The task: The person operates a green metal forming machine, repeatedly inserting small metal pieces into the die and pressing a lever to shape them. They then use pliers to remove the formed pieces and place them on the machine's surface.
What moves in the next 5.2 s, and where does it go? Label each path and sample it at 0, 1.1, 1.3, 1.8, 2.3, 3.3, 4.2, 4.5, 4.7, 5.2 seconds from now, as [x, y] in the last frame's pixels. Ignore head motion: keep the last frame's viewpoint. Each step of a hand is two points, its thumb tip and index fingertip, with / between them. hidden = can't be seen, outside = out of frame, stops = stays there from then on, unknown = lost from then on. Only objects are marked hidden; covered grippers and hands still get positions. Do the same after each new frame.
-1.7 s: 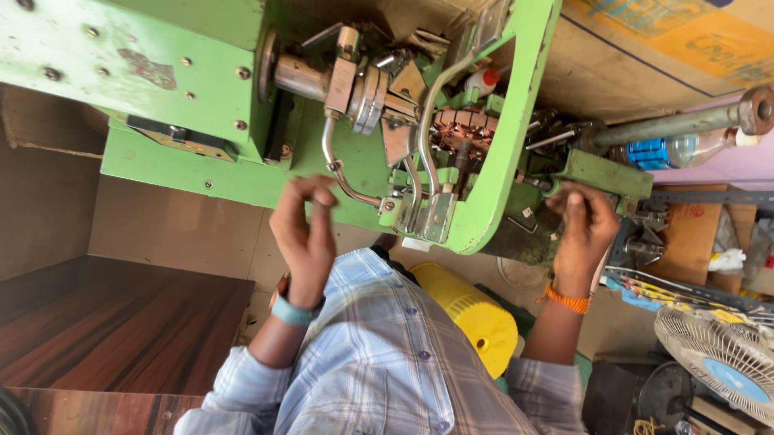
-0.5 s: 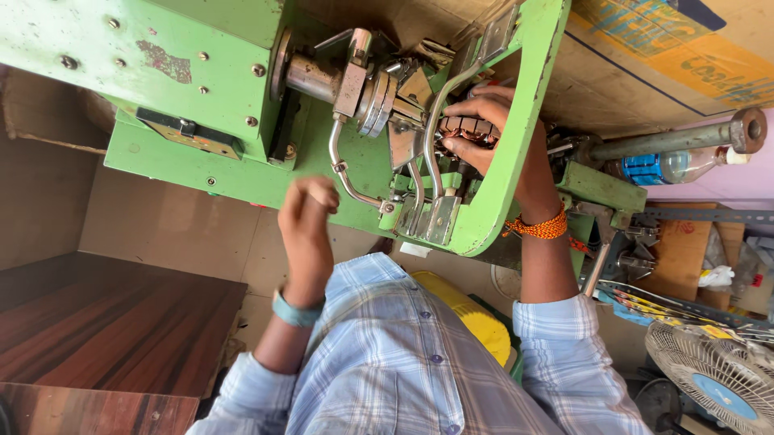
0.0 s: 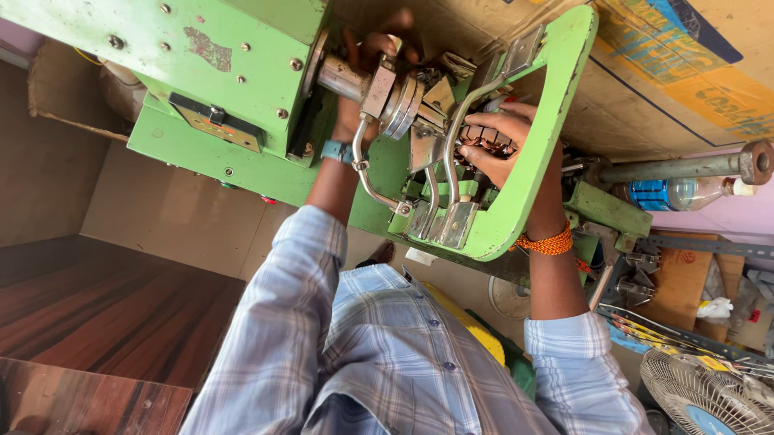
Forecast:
copper-wound stator on shaft: [486, 140] [475, 138] [477, 136] [482, 140] [480, 137] [481, 139] [482, 140] [475, 132] [464, 137] [464, 137]
left hand: [352, 31]/[385, 28] [416, 218]/[394, 198] [418, 246]/[413, 204] [414, 251]/[412, 211] [419, 246]/[423, 202] [208, 184]/[168, 189] [315, 243]/[307, 233] [310, 257]/[305, 252] [330, 243]/[324, 235] [340, 250]/[336, 243]
right hand: [465, 153]/[478, 118] [456, 150]/[471, 121] [460, 147]/[470, 116] [458, 135]/[466, 124] [462, 134]/[466, 121] [467, 137]/[467, 125] [469, 126]/[470, 109] [492, 137]/[483, 112] [517, 139]/[500, 113] [515, 128]/[491, 121]

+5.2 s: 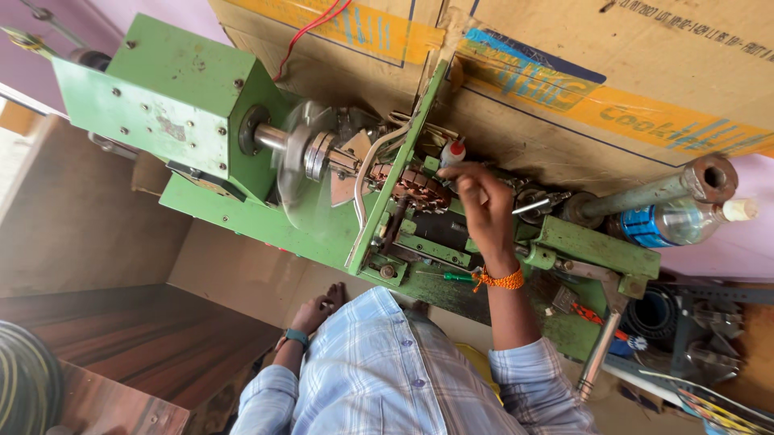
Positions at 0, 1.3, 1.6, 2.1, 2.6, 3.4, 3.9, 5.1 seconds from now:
copper-wound stator on shaft: [411, 186] [411, 188] [413, 189] [415, 189] [408, 182] [391, 179] [404, 186] [404, 186]
left hand: [344, 298]/[343, 292] [337, 298]/[336, 294] [335, 301]/[331, 298] [332, 301]/[330, 299] [330, 300]/[329, 297] [319, 289]/[325, 299] [315, 288]/[322, 300] [324, 280]/[331, 291]
right hand: [462, 172]/[447, 169] [421, 168]/[414, 169] [419, 172]/[416, 168] [422, 173]/[420, 171] [416, 199]/[417, 167] [389, 206]/[399, 189] [429, 184]/[425, 163] [434, 165]/[418, 170]

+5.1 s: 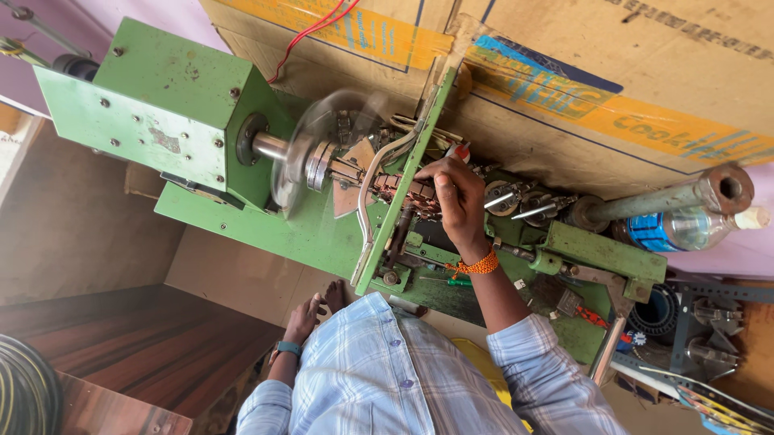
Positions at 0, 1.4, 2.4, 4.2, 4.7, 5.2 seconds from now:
left hand: [325, 282]/[331, 293] [324, 282]/[333, 295] [318, 283]/[331, 296] [308, 310]/[306, 307] [291, 292]/[301, 301] [271, 251]/[284, 254]
right hand: [440, 173]/[422, 177] [413, 217]/[421, 179] [448, 232]/[434, 199] [465, 150]/[470, 127] [480, 151]/[476, 139] [573, 237]/[580, 229]

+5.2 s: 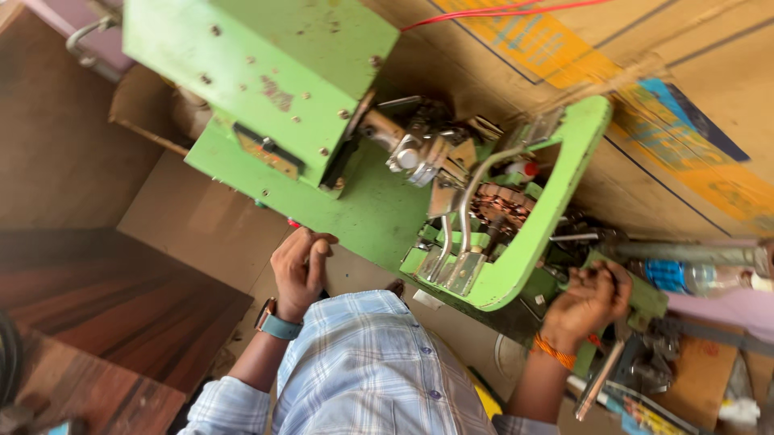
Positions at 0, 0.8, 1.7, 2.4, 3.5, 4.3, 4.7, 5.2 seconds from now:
copper-wound stator on shaft: [503, 205] [503, 205] [503, 205] [503, 205] [527, 224] [533, 219] [538, 220] [550, 235]
left hand: [324, 237]/[333, 241] [385, 253]/[385, 251] [414, 317]/[430, 276] [427, 301]/[424, 273] [408, 270]/[418, 250] [488, 216]/[478, 179] [491, 217]/[484, 179] [500, 243]/[493, 199]
right hand: [605, 273]/[614, 267] [676, 417]/[681, 412] [683, 415]/[662, 405] [670, 266]/[664, 254] [519, 228]/[524, 212] [526, 227]/[541, 204] [530, 233]/[545, 204] [542, 245]/[555, 216]

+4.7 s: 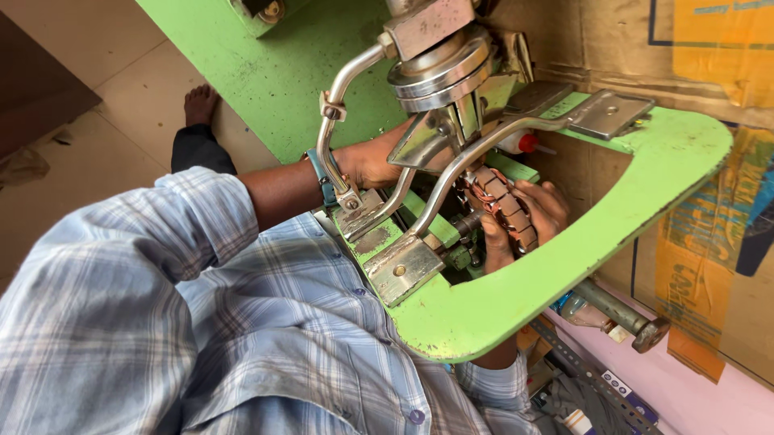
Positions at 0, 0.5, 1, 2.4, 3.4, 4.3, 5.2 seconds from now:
copper-wound stator on shaft: [503, 208] [505, 231] [513, 227] [513, 215] [522, 199] [524, 217] [519, 201]
left hand: [448, 166]/[462, 111] [440, 198]/[457, 140] [449, 198]/[467, 140] [443, 163]/[450, 125] [462, 153]/[477, 124] [452, 173]/[473, 137] [454, 133]/[469, 96]
right hand: [486, 217]/[522, 193] [489, 236]/[524, 212] [487, 240]/[523, 208] [502, 224]/[526, 196] [496, 177]/[534, 139] [504, 220]/[534, 189] [493, 206]/[532, 174]

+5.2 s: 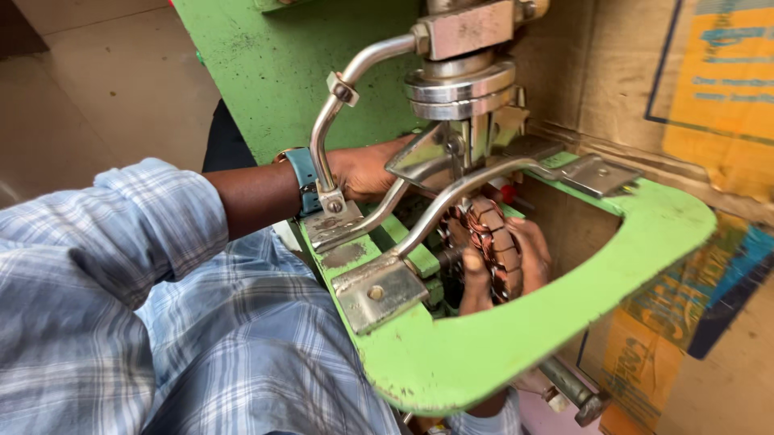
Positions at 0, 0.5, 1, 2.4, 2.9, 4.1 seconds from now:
copper-wound stator on shaft: [492, 245] [500, 233] [489, 219] [466, 192] [455, 202] [412, 198]
left hand: [436, 168]/[453, 139] [433, 180]/[448, 148] [427, 172]/[445, 138] [404, 149]/[421, 130] [358, 82]/[395, 10] outside
right hand: [466, 246]/[508, 221] [483, 241]/[516, 215] [463, 236]/[494, 208] [464, 228]/[507, 202] [451, 233]/[509, 209] [340, 359]/[340, 347]

